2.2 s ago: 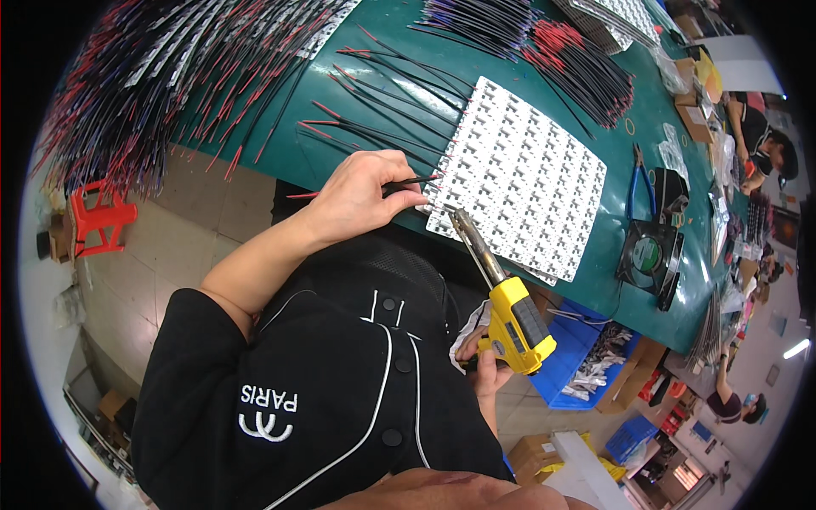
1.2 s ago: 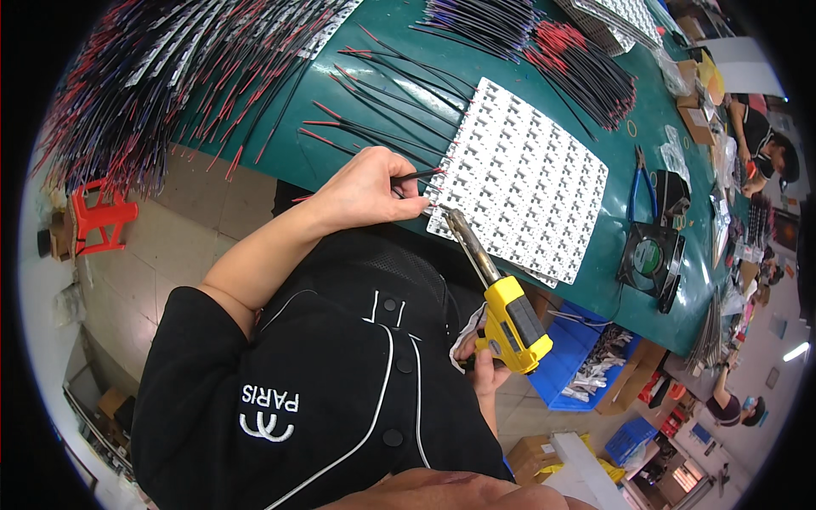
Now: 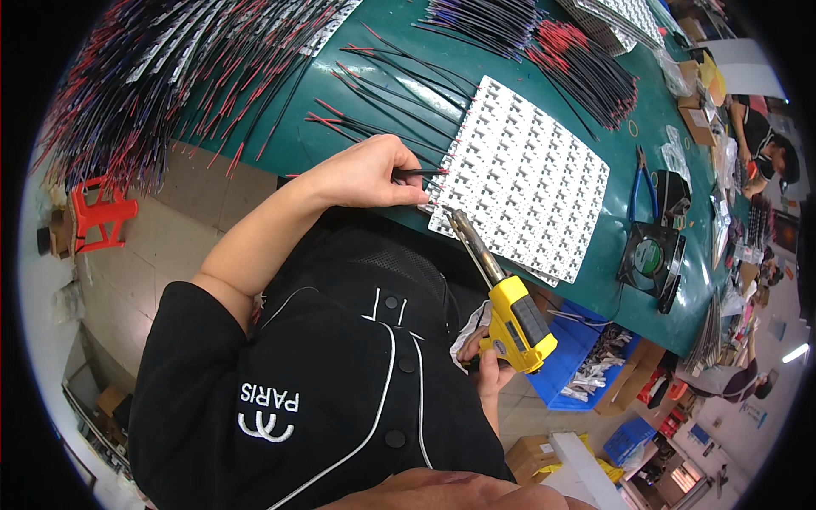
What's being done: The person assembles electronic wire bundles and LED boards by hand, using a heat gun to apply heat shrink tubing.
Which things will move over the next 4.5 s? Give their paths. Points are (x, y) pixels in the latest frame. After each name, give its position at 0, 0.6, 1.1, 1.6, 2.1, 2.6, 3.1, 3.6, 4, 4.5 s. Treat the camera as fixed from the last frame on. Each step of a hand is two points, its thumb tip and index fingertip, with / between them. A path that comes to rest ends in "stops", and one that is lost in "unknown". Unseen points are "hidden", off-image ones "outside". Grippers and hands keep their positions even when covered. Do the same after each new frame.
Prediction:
yellow soldering gun: (515, 317) (513, 319) (531, 322) (514, 321) (509, 320) (503, 318) (527, 323) (528, 323) (520, 333) (506, 337)
small bunch of red-tipped black wires: (396, 173) (400, 170) (357, 90) (401, 186) (421, 190) (424, 191) (424, 191) (390, 200) (382, 206) (395, 205)
left hand: (418, 201)/(404, 195) (418, 198)/(406, 188) (380, 105)/(374, 118) (420, 201)/(424, 188) (422, 200)/(428, 193) (422, 198)/(424, 191) (425, 198)/(426, 190) (424, 211)/(412, 190) (423, 219)/(427, 212) (422, 218)/(415, 211)
right hand: (479, 352)/(494, 315) (477, 353)/(491, 318) (499, 352)/(499, 325) (479, 352)/(492, 315) (472, 353)/(487, 320) (471, 352)/(485, 319) (495, 352)/(499, 317) (492, 353)/(494, 313) (485, 359)/(491, 320) (473, 365)/(478, 331)

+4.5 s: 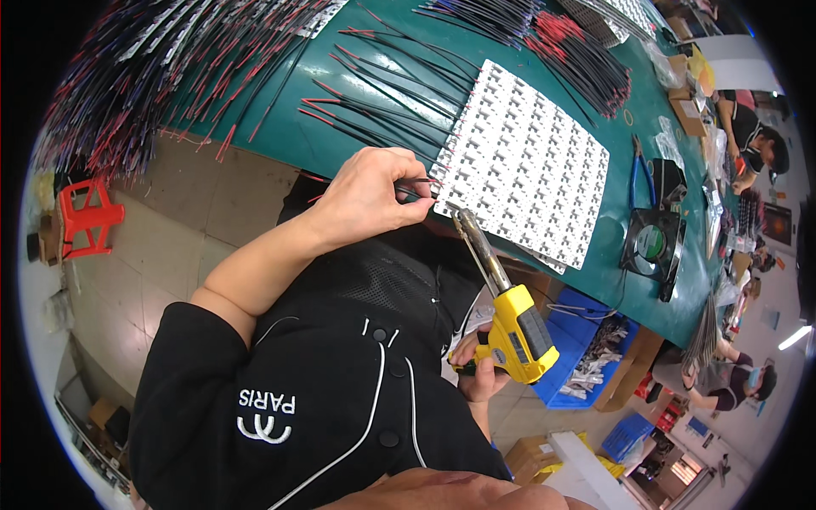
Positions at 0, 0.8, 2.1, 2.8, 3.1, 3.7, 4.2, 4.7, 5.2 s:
yellow soldering gun: (516, 326) (518, 328) (511, 330) (557, 326) (609, 287) (602, 184) (592, 186) (591, 188) (580, 181)
small bunch of red-tipped black wires: (398, 186) (402, 183) (414, 185) (395, 157) stops
small bunch of purple-tipped black wires: hidden hidden hidden hidden hidden (486, 67) (491, 76) (495, 79) (496, 80)
left hand: (425, 201)/(418, 194) (424, 205)/(416, 194) (427, 202)/(426, 193) (419, 94)/(425, 89) outside (501, 74)/(499, 69) (501, 80)/(499, 75) stops
right hand: (485, 358)/(485, 323) (486, 360)/(493, 319) (480, 360)/(480, 339) (523, 354)/(521, 326) (580, 317)/(572, 278) (588, 212)/(570, 183) (569, 211)/(562, 197) (570, 213)/(561, 201) (558, 207)/(559, 193)

